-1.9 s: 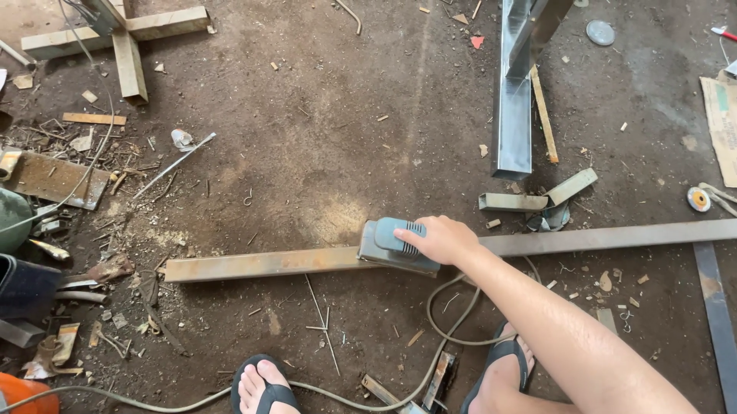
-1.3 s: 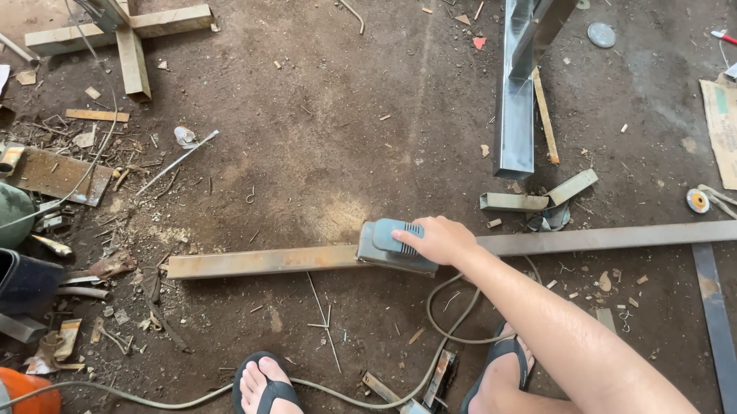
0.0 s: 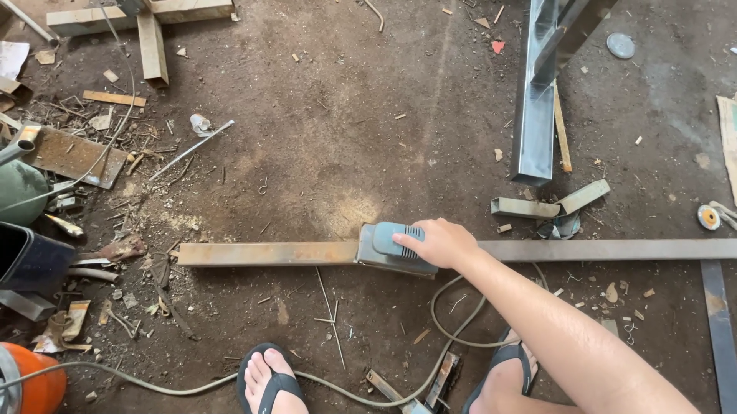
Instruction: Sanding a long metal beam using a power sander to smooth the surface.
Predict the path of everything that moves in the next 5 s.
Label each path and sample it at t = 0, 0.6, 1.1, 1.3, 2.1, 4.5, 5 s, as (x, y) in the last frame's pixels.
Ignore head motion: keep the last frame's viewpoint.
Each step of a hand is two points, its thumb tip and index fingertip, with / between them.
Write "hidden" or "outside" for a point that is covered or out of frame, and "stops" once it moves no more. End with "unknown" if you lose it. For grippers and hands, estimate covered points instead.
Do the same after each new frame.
blue-gray power sander: (395, 247) (382, 251) (366, 253) (361, 252) (330, 254) (306, 257) (305, 255)
left hand: (273, 359)/(266, 358) (274, 350)/(261, 351) (272, 354)/(259, 354) (272, 355)/(259, 354) (271, 363)/(258, 360) outside/(290, 411) (286, 370)/(272, 352)
right hand: (393, 236)/(414, 227) (382, 239)/(401, 233) (366, 241)/(386, 234) (360, 241)/(381, 234) (322, 245)/(349, 239) (299, 245)/(328, 240) (292, 242)/(327, 243)

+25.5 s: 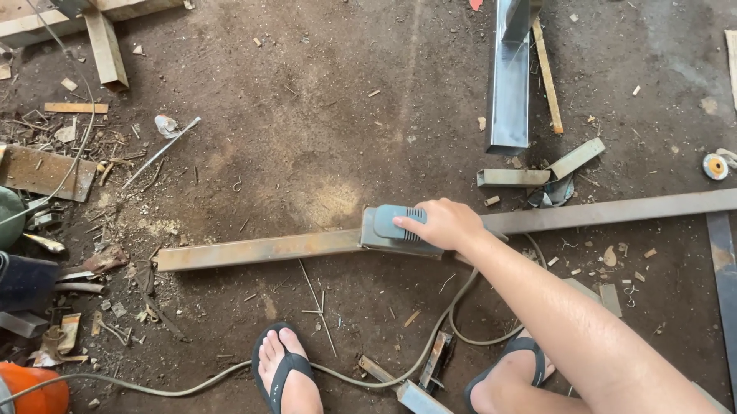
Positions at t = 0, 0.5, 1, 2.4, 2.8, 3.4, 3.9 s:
blue-gray power sander: (398, 229) (397, 231) (399, 232) (408, 225) (416, 227) (414, 224) (420, 227)
right hand: (396, 218)/(418, 215) (394, 221)/(415, 218) (396, 223)/(418, 219) (409, 215)/(427, 214) (416, 216)/(435, 215) (416, 214)/(434, 214) (421, 217)/(439, 217)

